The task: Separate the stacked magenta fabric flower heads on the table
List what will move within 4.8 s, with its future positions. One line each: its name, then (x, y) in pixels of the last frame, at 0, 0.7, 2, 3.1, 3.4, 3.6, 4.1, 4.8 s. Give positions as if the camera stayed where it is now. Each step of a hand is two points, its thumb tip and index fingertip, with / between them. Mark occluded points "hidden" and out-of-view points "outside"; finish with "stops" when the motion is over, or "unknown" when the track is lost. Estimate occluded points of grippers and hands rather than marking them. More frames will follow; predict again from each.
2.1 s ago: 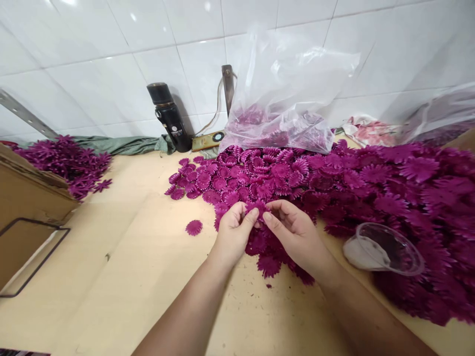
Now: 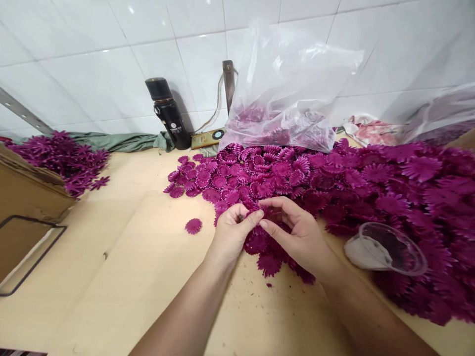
stack of magenta fabric flower heads: (257, 214) (251, 212) (267, 220) (256, 208) (257, 212) stops
left hand: (267, 211)/(248, 223) (255, 202)/(248, 211) (279, 223)/(273, 219) (245, 198)/(248, 198) (256, 213)/(254, 194) (259, 212)/(261, 208) (262, 217)/(264, 202) (271, 213)/(266, 206)
right hand: (261, 219)/(260, 205) (281, 208)/(279, 215) (271, 206)/(284, 209) (281, 201)/(282, 192) (271, 208)/(267, 208) (267, 211)/(265, 208) (261, 216)/(260, 207) (264, 215)/(265, 221)

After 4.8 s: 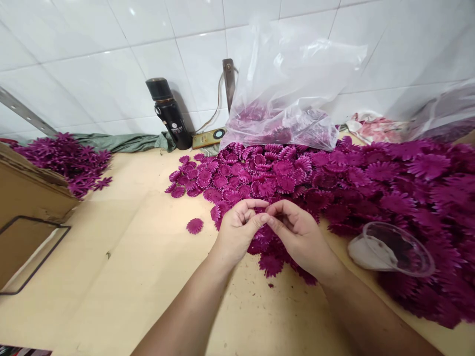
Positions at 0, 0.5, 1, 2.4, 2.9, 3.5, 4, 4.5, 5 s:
handful of magenta fabric flower heads: hidden (279, 223) (259, 228) outside (451, 140) hidden hidden hidden hidden
handful of magenta fabric flower heads: hidden hidden hidden (276, 236) (276, 236) (276, 236) (276, 236) (253, 239) (248, 226)
left hand: (272, 213)/(268, 206) (242, 201)/(249, 199) (218, 201)/(213, 199) (239, 212)/(241, 204) (240, 209)/(243, 205) (240, 212)/(249, 209) (250, 214)/(253, 211) (237, 207)/(240, 203) (236, 206)/(240, 204)
right hand: (266, 214)/(266, 220) (267, 216)/(281, 193) (229, 256)/(250, 210) (443, 134)/(466, 130) (410, 142)/(425, 123) (317, 180)/(317, 184) (332, 188)/(335, 169) (244, 250)/(253, 216) (253, 235)/(242, 224)

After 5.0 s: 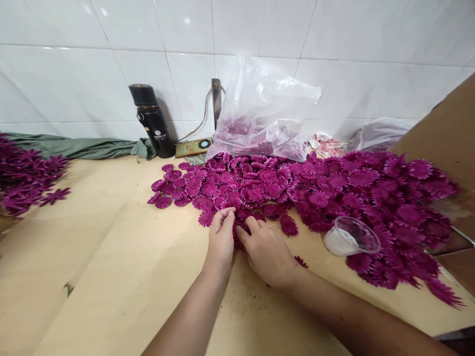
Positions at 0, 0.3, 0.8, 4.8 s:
handful of magenta fabric flower heads: (243, 230) (242, 226) (299, 176) hidden
left hand: (233, 212)/(234, 210) (229, 209)/(236, 209) (230, 210)/(237, 210) (298, 209)/(296, 214)
right hand: (248, 239)/(236, 230) (250, 233)/(242, 235) (287, 179)/(284, 183) (373, 282)/(352, 271)

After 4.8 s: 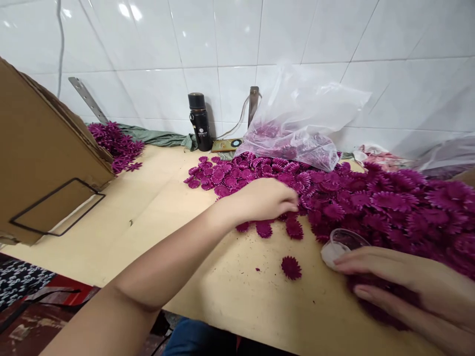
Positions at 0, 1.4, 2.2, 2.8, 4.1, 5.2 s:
stack of magenta fabric flower heads: (292, 211) (251, 202) (251, 204) (256, 205) (251, 204) (250, 201)
left hand: (295, 208)/(294, 214) (247, 198)/(237, 213) (255, 208)/(258, 198) (255, 213)/(261, 194) (248, 200)/(240, 211) (250, 204)/(249, 201)
right hand: (350, 290)/(331, 275) (245, 203)/(250, 203) (255, 196)/(258, 204) (254, 196)/(257, 201) (248, 204)/(247, 206) (250, 195)/(257, 209)

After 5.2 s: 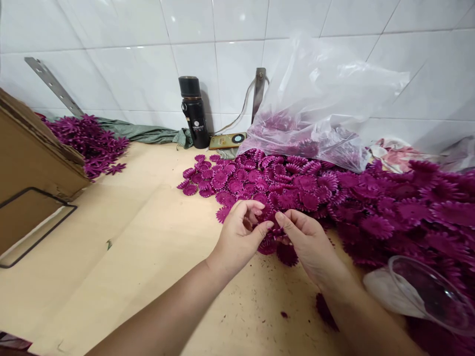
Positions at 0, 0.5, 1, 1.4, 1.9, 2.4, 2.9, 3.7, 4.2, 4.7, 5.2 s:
stack of magenta fabric flower heads: (270, 219) (266, 219) (266, 225) (278, 216) (282, 214) (287, 213) (280, 218) (297, 207) (302, 209) (306, 211) (298, 202)
magenta fabric flower head: hidden hidden (247, 208) (282, 192) (350, 189) hidden hidden hidden hidden hidden hidden
magenta fabric flower head: hidden hidden hidden hidden hidden hidden hidden (297, 198) (361, 182) hidden hidden
left hand: (270, 222)/(267, 217) (259, 214)/(259, 219) (250, 206)/(253, 196) (285, 193)/(288, 182) (342, 189)/(354, 189) (283, 204)/(285, 207) (273, 183)/(272, 184) (286, 192)/(290, 197) (360, 190)/(385, 182) (298, 211)/(301, 200) (292, 195)/(284, 198)
right hand: (273, 212)/(280, 228) (264, 222)/(270, 232) (269, 217)/(271, 225) (282, 207)/(289, 225) unknown

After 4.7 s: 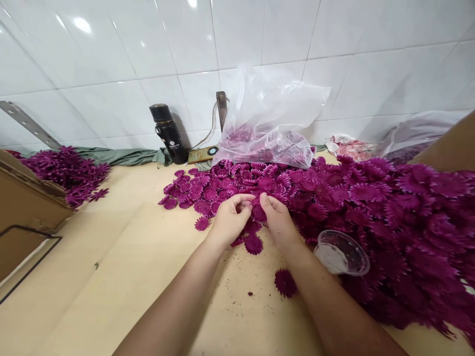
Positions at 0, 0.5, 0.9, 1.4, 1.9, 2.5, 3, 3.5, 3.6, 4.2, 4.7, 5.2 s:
stack of magenta fabric flower heads: (258, 208) (251, 201) (254, 206) (258, 205) (257, 203) (256, 201) (263, 200) (271, 199) (265, 202) (257, 200) stops
magenta fabric flower head: hidden (249, 198) (259, 180) (269, 178) (300, 182) hidden hidden hidden hidden hidden hidden hidden
magenta fabric flower head: hidden hidden hidden hidden hidden (259, 186) (291, 183) hidden hidden hidden hidden hidden
left hand: (253, 208)/(256, 200) (246, 197)/(241, 199) (256, 183)/(252, 183) (266, 177)/(265, 181) (301, 178)/(289, 183) (253, 184)/(253, 188) (291, 182)/(293, 178) (271, 202)/(270, 190) (263, 199)/(266, 189) (255, 196)/(256, 191) (257, 189)/(258, 188) (258, 193)/(258, 193)
right hand: (257, 196)/(260, 207) (252, 198)/(256, 211) (249, 203)/(251, 208) (254, 200)/(255, 206) (255, 197)/(260, 209) (258, 196)/(257, 203) (259, 195)/(263, 208) (272, 187)/(261, 202) (268, 188)/(258, 201) (253, 200)/(256, 208) (262, 195)/(267, 211) (259, 196)/(264, 208)

